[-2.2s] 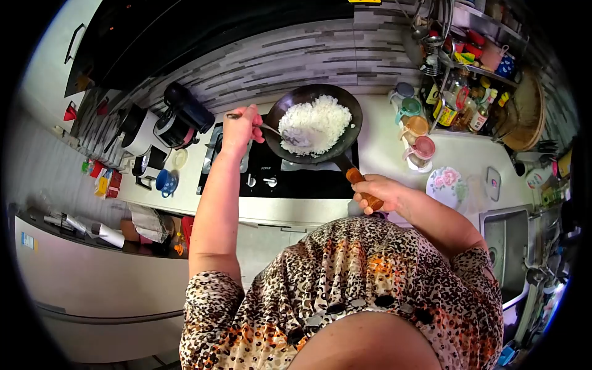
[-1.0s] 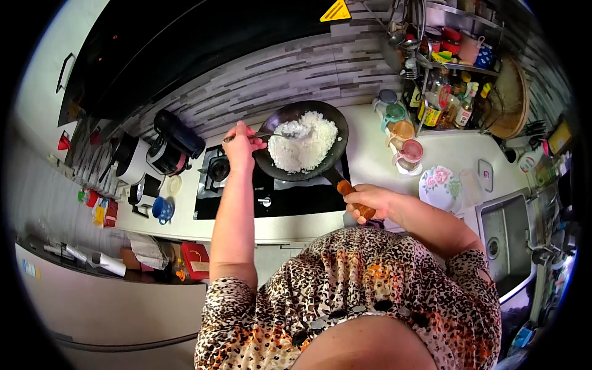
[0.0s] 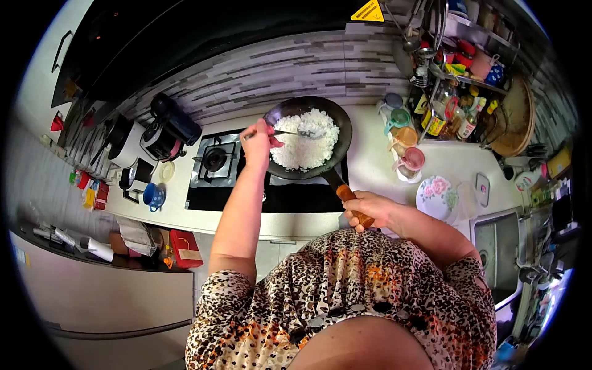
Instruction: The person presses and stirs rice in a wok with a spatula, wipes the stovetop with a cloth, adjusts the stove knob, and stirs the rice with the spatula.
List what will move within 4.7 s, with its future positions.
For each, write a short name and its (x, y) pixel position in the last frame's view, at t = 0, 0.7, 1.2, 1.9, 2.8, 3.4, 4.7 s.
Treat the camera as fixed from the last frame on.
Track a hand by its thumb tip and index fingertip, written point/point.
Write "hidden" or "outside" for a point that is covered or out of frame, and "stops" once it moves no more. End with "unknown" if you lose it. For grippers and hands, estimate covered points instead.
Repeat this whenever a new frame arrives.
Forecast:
metal spatula: (285, 132) (277, 124) (286, 125) (285, 162) (284, 165) (295, 154) (271, 144)
left hand: (261, 120)/(269, 131) (263, 107)/(271, 119) (257, 119)/(265, 127) (258, 156)/(265, 166) (264, 162)/(273, 169) (287, 149)/(296, 157) (247, 122)/(250, 136)
right hand: (344, 208)/(348, 207) (345, 206)/(349, 205) (345, 206)/(349, 205) (346, 206)/(349, 205) (347, 207)/(349, 206) (355, 204)/(360, 206) (357, 204)/(360, 205)

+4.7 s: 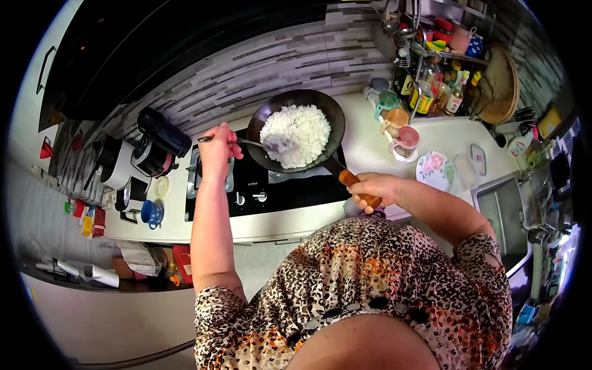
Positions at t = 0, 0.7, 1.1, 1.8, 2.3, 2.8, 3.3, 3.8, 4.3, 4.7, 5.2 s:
metal spatula: (253, 143) (251, 147) (262, 152) (253, 131) (285, 140) (245, 145) (252, 159) (258, 160) (270, 150) (267, 150) (257, 161)
left hand: (226, 124)/(231, 138) (237, 137)/(246, 150) (252, 144)/(259, 157) (247, 122)/(253, 134) (293, 184)/(292, 182) (236, 125)/(239, 141) (241, 167)/(242, 163) (243, 177)/(240, 171) (274, 164)/(267, 168) (249, 178)/(254, 187) (239, 185)/(242, 171)
right hand: (350, 192)/(354, 193) (343, 198)/(346, 197) (341, 196)/(345, 194) (336, 199)/(339, 197) stops

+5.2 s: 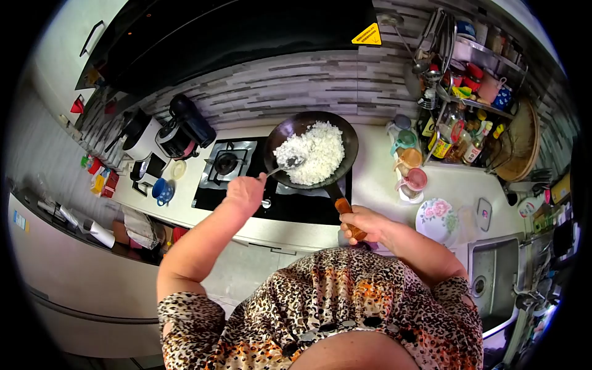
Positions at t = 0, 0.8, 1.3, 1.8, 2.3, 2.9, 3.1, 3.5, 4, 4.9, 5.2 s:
metal spatula: (277, 170) (298, 152) (298, 154) (307, 175) (296, 170) (307, 176) (310, 171) (296, 159) (299, 170) (293, 152) (283, 167)
left hand: (255, 187)/(261, 176) (281, 166)/(282, 159) (280, 164)/(281, 155) (279, 184)/(287, 175) (266, 177)/(267, 175) (292, 191)/(290, 191) (299, 187)/(297, 187) (285, 173)/(287, 184) (278, 172)/(271, 175) (284, 165)/(288, 174) (262, 171)/(250, 172)

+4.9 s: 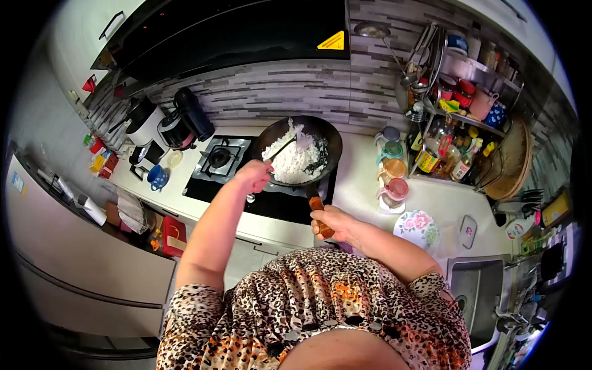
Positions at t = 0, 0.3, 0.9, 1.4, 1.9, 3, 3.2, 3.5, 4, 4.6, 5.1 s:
metal spatula: (280, 150) (268, 162) (278, 169) (281, 174) (297, 158) (281, 137) (292, 136) (269, 152) (275, 143) (298, 149) (286, 147)
left hand: (270, 161)/(273, 170) (248, 163)/(237, 163) (270, 176)/(260, 175) (280, 177)/(277, 179) (291, 180)/(290, 178) (260, 113)/(262, 126) (265, 115)/(264, 126) (256, 127)/(249, 134) (273, 143)/(268, 152) (299, 134)/(297, 147) (289, 137)/(285, 150)

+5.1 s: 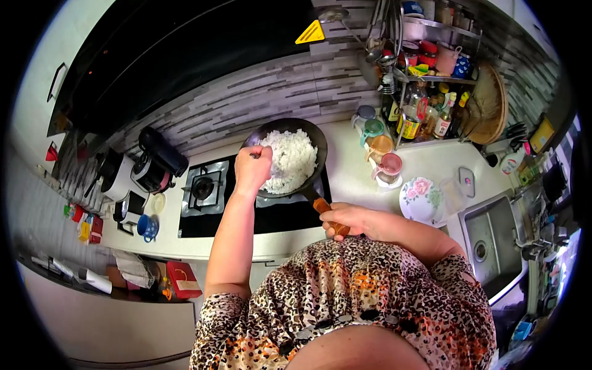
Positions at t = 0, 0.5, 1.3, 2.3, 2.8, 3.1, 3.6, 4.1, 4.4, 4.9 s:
metal spatula: (269, 159) (250, 155) (247, 183) (248, 167) (259, 174) (257, 180) (266, 188) (257, 185) (263, 179) (267, 163)
left hand: (269, 148)/(270, 163) (260, 156)/(257, 165) (231, 165)/(236, 180) (247, 141)/(247, 158) (240, 155)/(242, 172) (242, 178)/(249, 193) (248, 182)/(255, 199) (236, 173)/(238, 188) (231, 170)/(235, 179) (245, 158)/(252, 166)

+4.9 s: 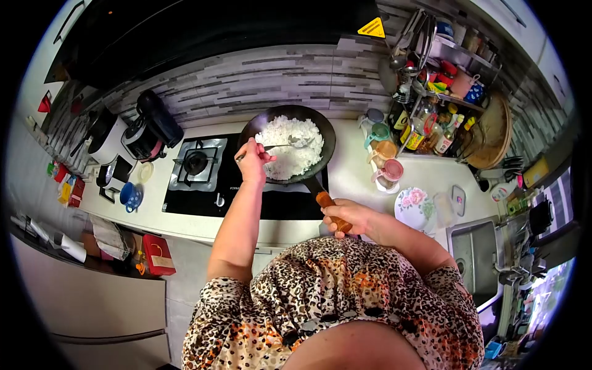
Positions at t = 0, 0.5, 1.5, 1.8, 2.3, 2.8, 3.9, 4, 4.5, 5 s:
metal spatula: (276, 146) (264, 141) (276, 148) (273, 147) (275, 137) (248, 149) (264, 149) (260, 150) (266, 143) (276, 149)
left hand: (253, 137)/(260, 147) (255, 134)/(263, 147) (252, 137)/(257, 150) (253, 137)/(260, 148) (263, 130)/(269, 142) (236, 142)/(243, 156) (254, 133)/(257, 146) (253, 131)/(255, 144) (249, 131)/(253, 143) (255, 138)/(259, 149)

